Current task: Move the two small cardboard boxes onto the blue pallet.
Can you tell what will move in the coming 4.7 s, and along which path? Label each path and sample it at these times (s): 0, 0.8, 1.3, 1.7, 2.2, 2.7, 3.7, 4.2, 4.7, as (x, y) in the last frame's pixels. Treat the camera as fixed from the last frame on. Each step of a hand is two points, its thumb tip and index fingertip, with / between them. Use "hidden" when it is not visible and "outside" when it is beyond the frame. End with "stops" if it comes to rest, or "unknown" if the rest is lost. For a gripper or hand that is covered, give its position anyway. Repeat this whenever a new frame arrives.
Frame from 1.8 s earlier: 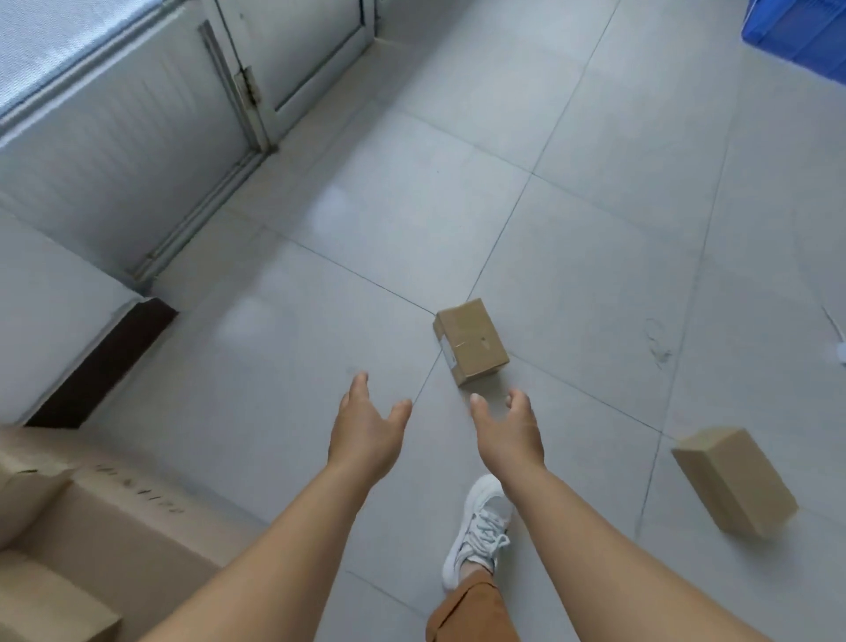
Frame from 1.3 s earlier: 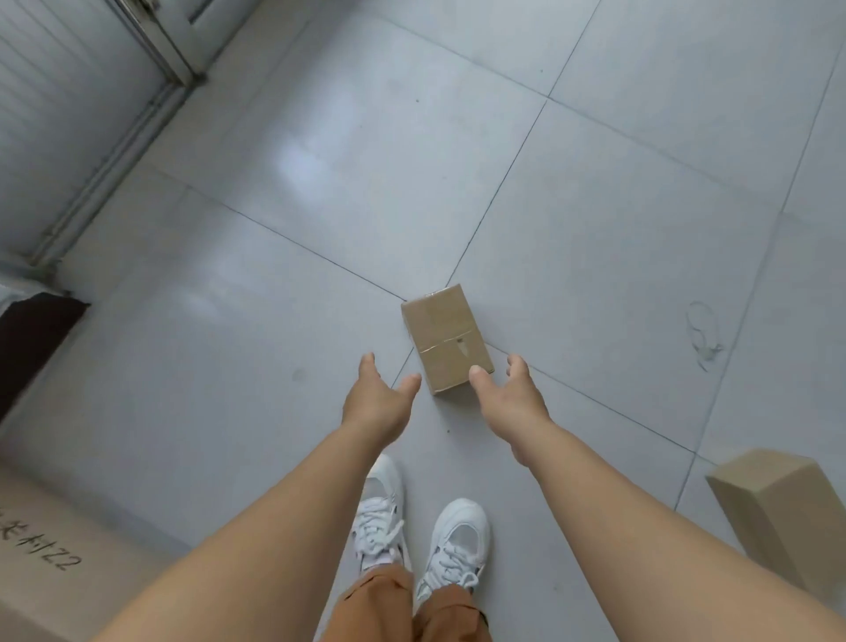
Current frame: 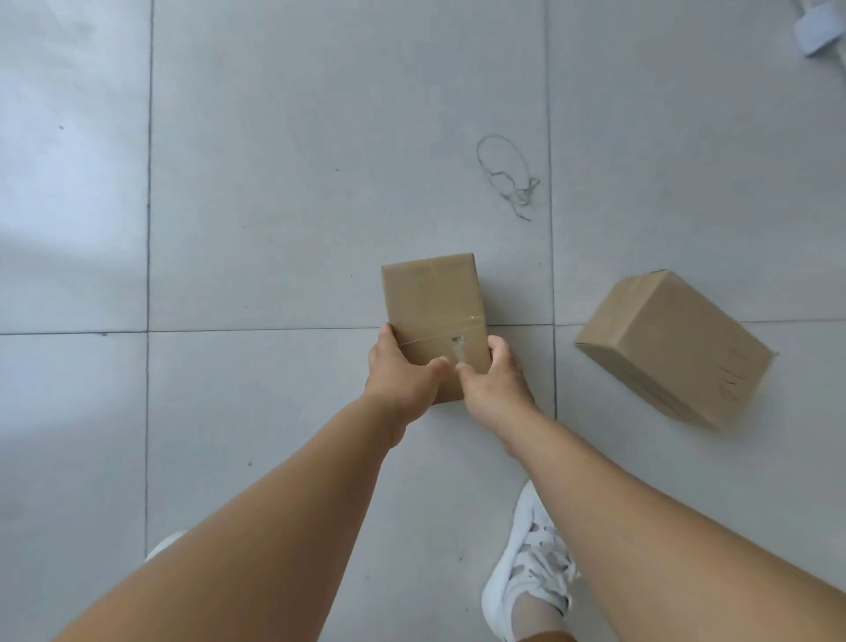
small taped cardboard box: (435, 322) (487, 303) (475, 289) (238, 65) hidden hidden hidden hidden hidden
small cardboard box marked 2716: (677, 349) (680, 348) (655, 343) (633, 182) hidden hidden hidden hidden outside
left hand: (451, 359)/(418, 329) (564, 337)/(475, 284) (547, 335)/(457, 255) (408, 130)/outside unknown
right hand: (461, 357)/(485, 329) (644, 385)/(696, 281) (615, 336)/(721, 264) (548, 125)/outside unknown

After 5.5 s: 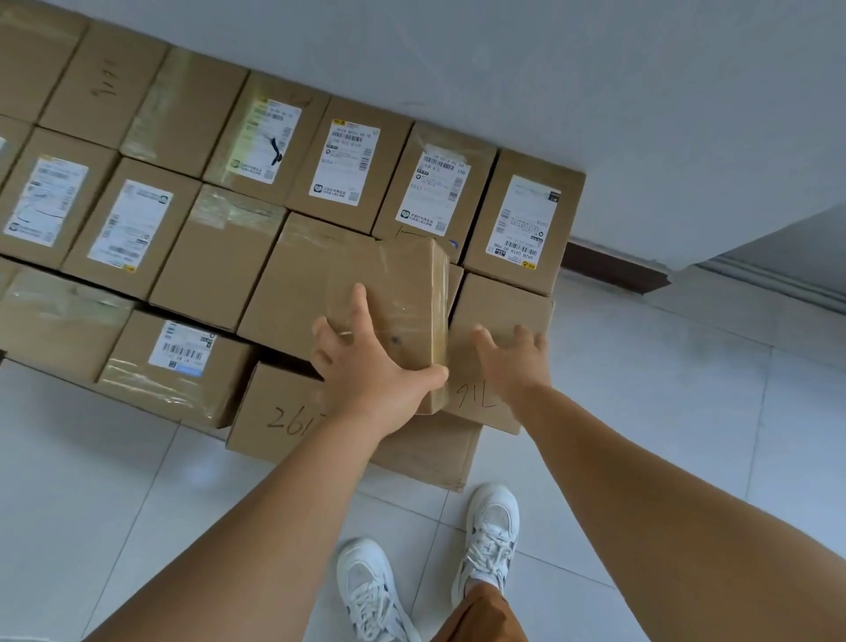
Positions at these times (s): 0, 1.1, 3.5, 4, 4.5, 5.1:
small taped cardboard box: (389, 323) (422, 477) (428, 447) (428, 447) (418, 457) (406, 459)
left hand: (443, 368)/(356, 281) (483, 462)/(386, 493) (526, 354)/(486, 293) (435, 403)/(358, 393) (421, 463)/(370, 469) (356, 481)/(283, 482)
right hand: (475, 322)/(515, 324) (517, 462)/(510, 472) (539, 277)/(549, 247) (506, 359)/(529, 359) (489, 442)/(493, 441) (430, 425)/(462, 386)

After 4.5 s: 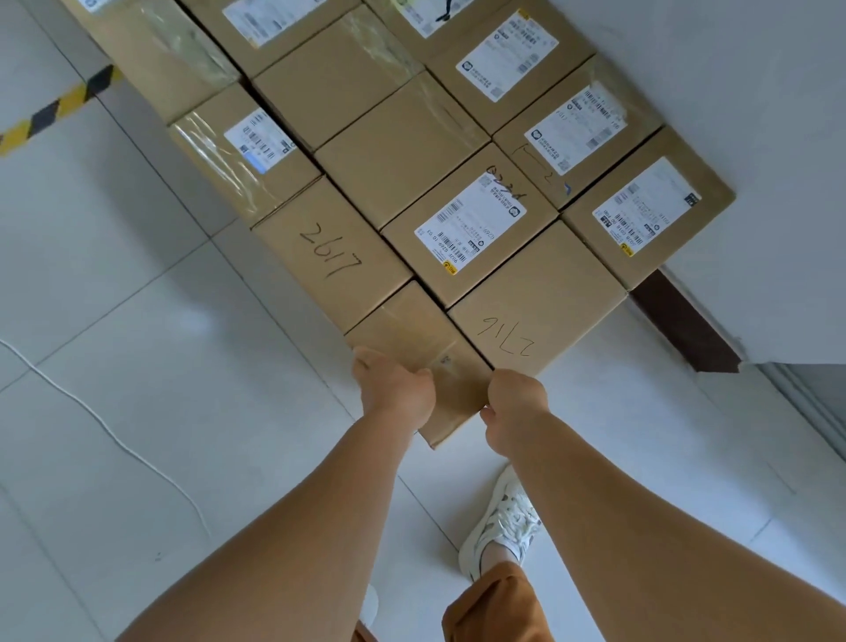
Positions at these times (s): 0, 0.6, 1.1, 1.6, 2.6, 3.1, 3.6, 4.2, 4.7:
left hand: (419, 368)/(366, 351) (369, 316)/(296, 285) unknown
right hand: (494, 389)/(499, 389) (467, 312)/(511, 307) unknown

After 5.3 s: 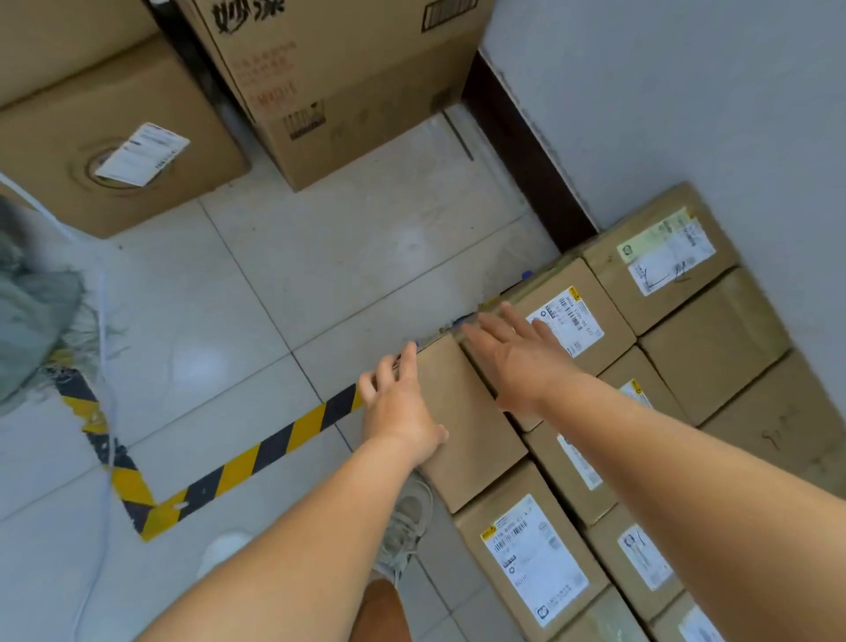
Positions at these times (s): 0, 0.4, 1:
left hand: (447, 421)/(406, 336) (449, 424)/(414, 346) (528, 347)/(522, 277)
right hand: (509, 386)/(466, 316) (506, 383)/(465, 313) (570, 314)/(568, 237)

